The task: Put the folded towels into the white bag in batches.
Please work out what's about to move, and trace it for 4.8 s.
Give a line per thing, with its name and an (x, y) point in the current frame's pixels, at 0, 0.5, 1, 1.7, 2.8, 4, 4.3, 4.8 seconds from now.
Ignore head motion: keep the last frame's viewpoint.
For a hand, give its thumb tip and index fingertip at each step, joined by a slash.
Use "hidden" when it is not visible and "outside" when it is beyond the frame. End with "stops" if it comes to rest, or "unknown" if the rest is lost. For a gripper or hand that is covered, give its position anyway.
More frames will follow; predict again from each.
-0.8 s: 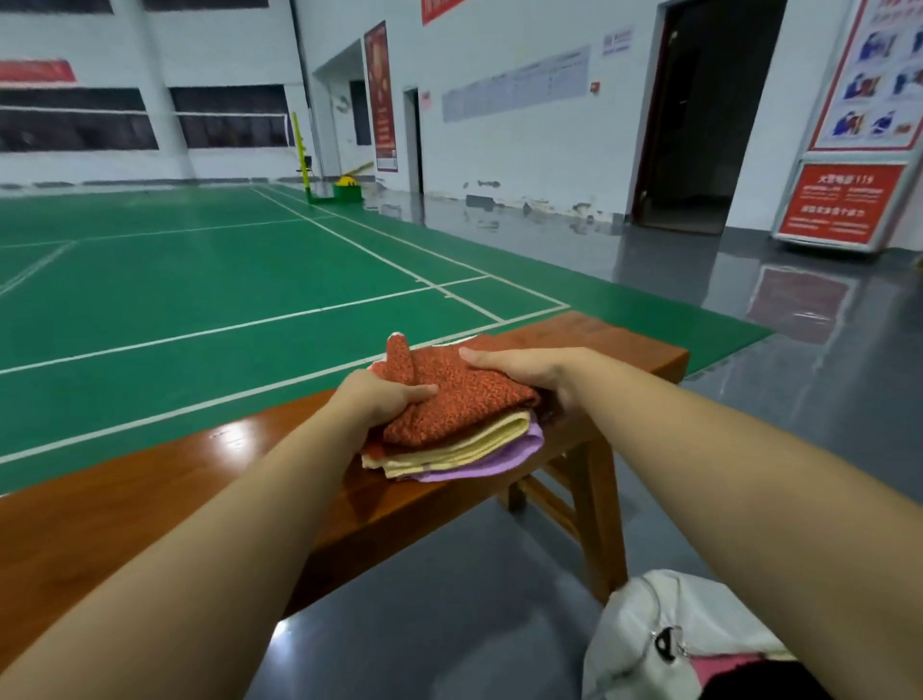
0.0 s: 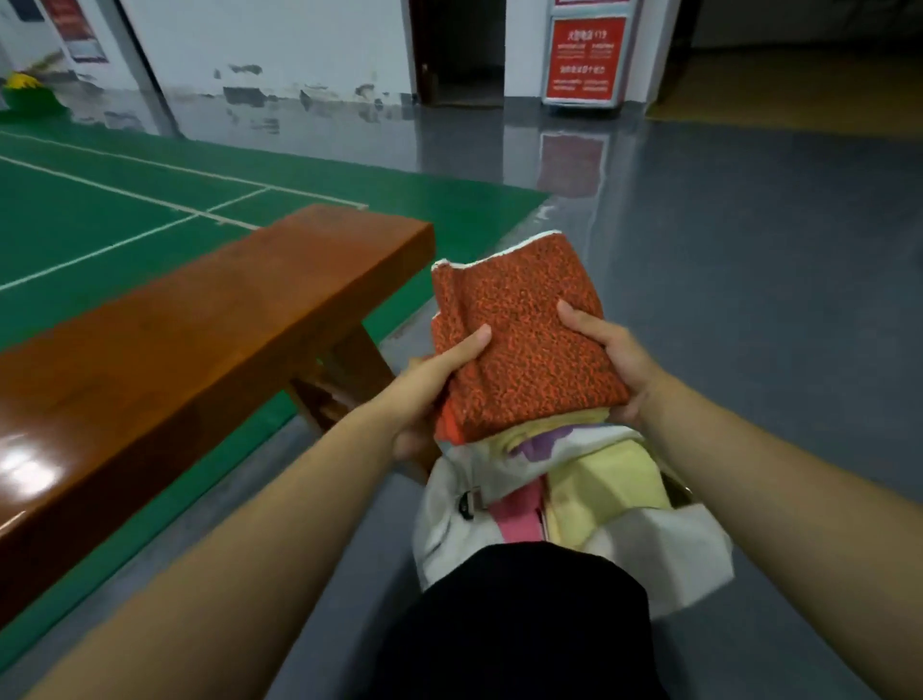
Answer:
stack of folded towels, orange on top: (525, 343) (591, 407) (615, 502) (603, 502) (593, 493) (593, 464) stops
white zippered duffel bag: (570, 527) (570, 527) (570, 527) (566, 508) (563, 501) (570, 500) (572, 491) (565, 495)
left hand: (495, 339)/(495, 356) (536, 412)/(585, 431) (594, 505)/(579, 487) (522, 447)/(531, 455) (566, 535)/(553, 548) (593, 511)/(572, 530) (565, 468)/(552, 486) (557, 444)/(540, 433)
right hand: (554, 312)/(523, 326) (626, 385)/(596, 396) (631, 493)/(626, 484) (560, 487)/(570, 440) (588, 484)/(584, 469) (659, 533)/(691, 546) (639, 473)/(680, 496) (609, 439)/(612, 459)

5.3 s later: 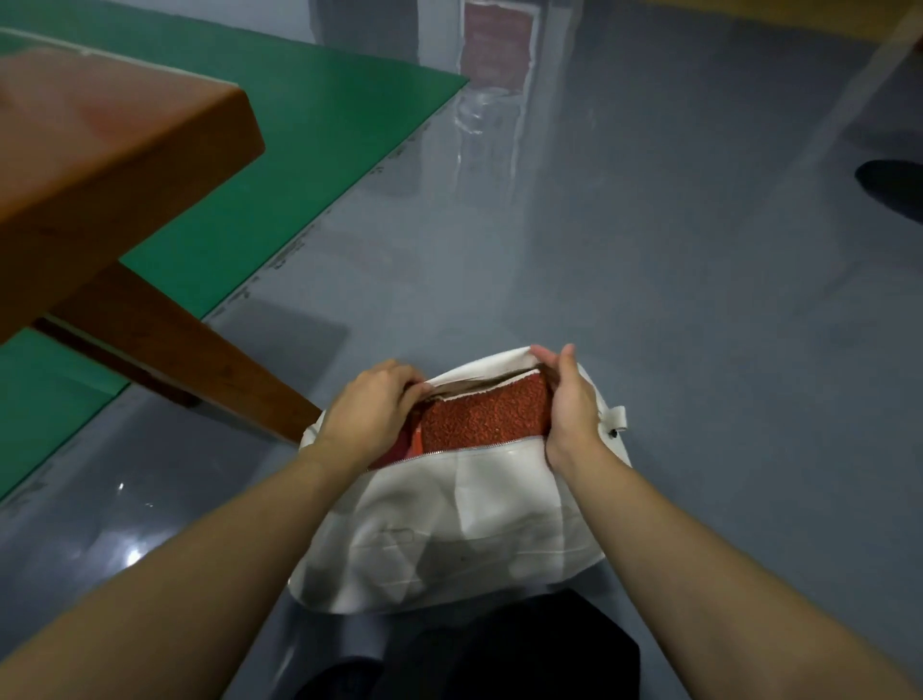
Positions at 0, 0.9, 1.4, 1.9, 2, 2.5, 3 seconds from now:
white zippered duffel bag: (461, 483) (444, 510) (428, 504) (399, 522) (397, 525) (411, 516) (430, 503)
left hand: (427, 381)/(422, 390) (284, 493)/(282, 486) (337, 486)/(327, 516) (275, 480)/(277, 497) (267, 478)/(273, 494) (263, 471)/(266, 495) (247, 462)/(240, 487)
right hand: (560, 343)/(524, 349) (367, 467)/(370, 468) (321, 506)/(343, 497) (290, 510)/(279, 466) (277, 489)/(282, 473) (307, 486)/(318, 470) (534, 442)/(535, 445)

